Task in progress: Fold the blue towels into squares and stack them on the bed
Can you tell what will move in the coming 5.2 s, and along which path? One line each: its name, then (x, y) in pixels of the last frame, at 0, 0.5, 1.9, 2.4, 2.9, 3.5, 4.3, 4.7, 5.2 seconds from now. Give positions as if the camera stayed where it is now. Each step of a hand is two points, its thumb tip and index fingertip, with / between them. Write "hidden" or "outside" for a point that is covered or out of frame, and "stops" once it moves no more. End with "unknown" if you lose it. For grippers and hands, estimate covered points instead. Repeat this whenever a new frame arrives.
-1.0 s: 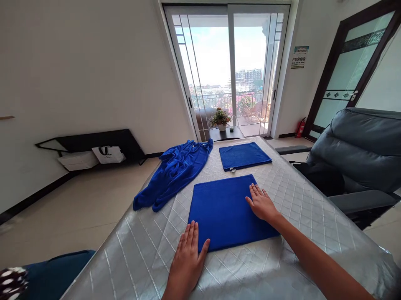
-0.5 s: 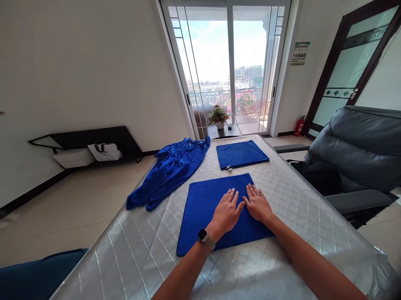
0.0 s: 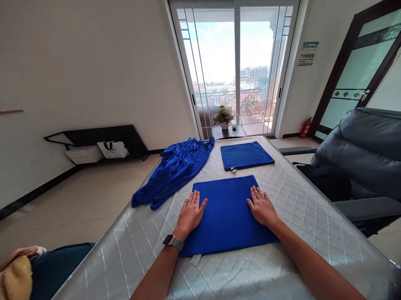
left hand: (207, 201)/(200, 192) (201, 201)/(193, 193) (207, 189)/(201, 182) (206, 191)/(198, 184) (206, 190)/(199, 182) (237, 203)/(232, 191) (198, 210)/(192, 199) (211, 210)/(204, 197) (247, 222)/(244, 204)
right hand: (248, 199)/(252, 188) (246, 189)/(249, 179) (246, 183)/(248, 175) (246, 185)/(248, 176) (246, 192)/(250, 183) (246, 193)/(250, 183) (248, 211)/(251, 197) (250, 213)/(255, 199) (250, 215)/(255, 200)

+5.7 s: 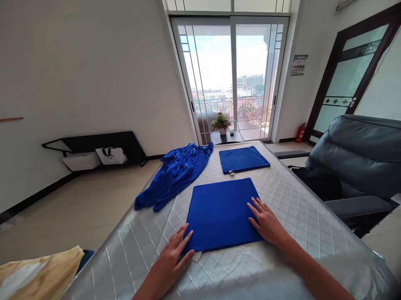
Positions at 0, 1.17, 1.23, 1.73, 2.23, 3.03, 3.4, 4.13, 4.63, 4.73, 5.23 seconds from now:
blue towel: (224, 212) (225, 209) (226, 209) (230, 219) (251, 224) (242, 144) (242, 156) stops
left hand: (191, 251)/(194, 232) (183, 248)/(188, 240) (182, 248)/(186, 239) (170, 251)/(175, 237) (178, 190)/(180, 184) (223, 150)/(223, 150) (224, 170)/(226, 169) (225, 171)/(226, 171) (224, 169)/(226, 167) (224, 169)/(226, 168) (227, 174)/(226, 174)
right hand: (250, 217)/(248, 205) (278, 226)/(270, 223) (279, 224)/(272, 220) (302, 218)/(294, 211) unknown

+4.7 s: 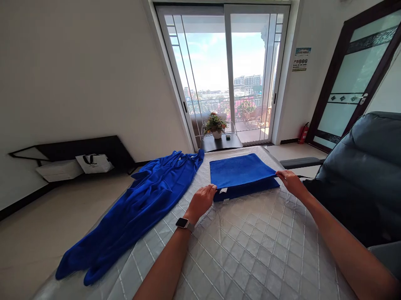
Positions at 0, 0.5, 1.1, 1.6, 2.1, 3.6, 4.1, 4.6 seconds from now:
blue towel: (240, 170) (240, 173) (239, 180) stops
blue towel: hidden hidden (167, 195) (168, 232) outside hidden hidden outside
left hand: (215, 193)/(218, 190) (219, 200)/(218, 200) (163, 221)/(166, 213) (173, 291)/(176, 289) outside unknown
right hand: (277, 177)/(274, 176) (277, 186)/(275, 185) (282, 186)/(280, 181) (273, 219)/(269, 220) outside unknown

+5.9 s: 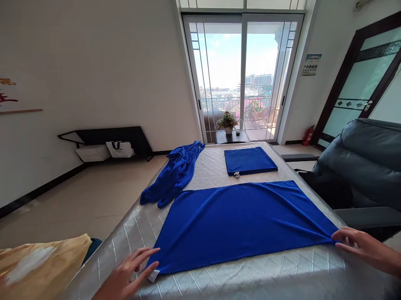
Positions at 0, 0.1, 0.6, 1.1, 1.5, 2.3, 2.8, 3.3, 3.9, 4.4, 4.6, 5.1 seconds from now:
left hand: (156, 253)/(163, 243) (164, 231)/(170, 225) (181, 197)/(184, 192) (188, 197)/(187, 190) (189, 197)/(186, 189) (196, 199)/(195, 190) unknown
right hand: (333, 239)/(334, 236) (323, 220)/(321, 219) (294, 186)/(297, 184) (301, 182)/(300, 182) (281, 188)/(279, 184) (227, 200)/(226, 191) (281, 189)/(280, 181) (290, 187)/(293, 181) (248, 197)/(247, 188) (286, 186)/(287, 180) (285, 184)/(286, 179) (243, 201)/(242, 190)

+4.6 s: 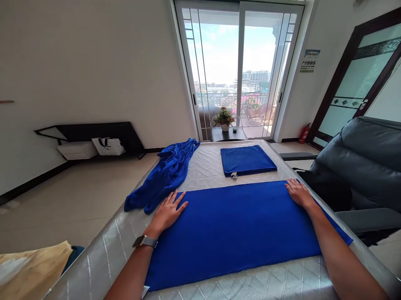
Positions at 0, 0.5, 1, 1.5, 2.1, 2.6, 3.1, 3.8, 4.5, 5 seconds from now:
right hand: (286, 185)/(285, 180) (241, 205)/(240, 192) (301, 195)/(303, 186) (233, 227)/(235, 207) (321, 215)/(328, 202) (229, 252)/(230, 223) (312, 225)/(317, 210) (266, 195)/(266, 186) (293, 185)/(294, 178) (246, 192)/(247, 181)

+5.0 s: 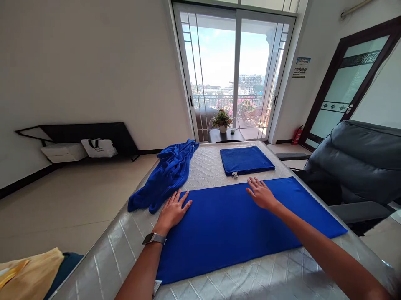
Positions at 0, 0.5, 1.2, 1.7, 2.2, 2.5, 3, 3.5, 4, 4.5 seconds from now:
blue towel: (239, 223) (239, 223) (239, 223) (239, 223) (239, 223) (239, 223) (241, 208) (243, 207) (250, 215) (218, 218)
left hand: (191, 202)/(188, 192) (191, 202)/(187, 192) (188, 202)/(186, 191) (189, 201)/(188, 189) (293, 202)/(293, 198) (292, 182)/(290, 179) (300, 178)/(297, 177) (301, 176)/(302, 175) (288, 163)/(288, 164) (197, 181)/(198, 180)
right hand: (248, 189)/(248, 180) (238, 197)/(239, 187) (295, 182)/(291, 177) (295, 180)/(292, 175) unknown

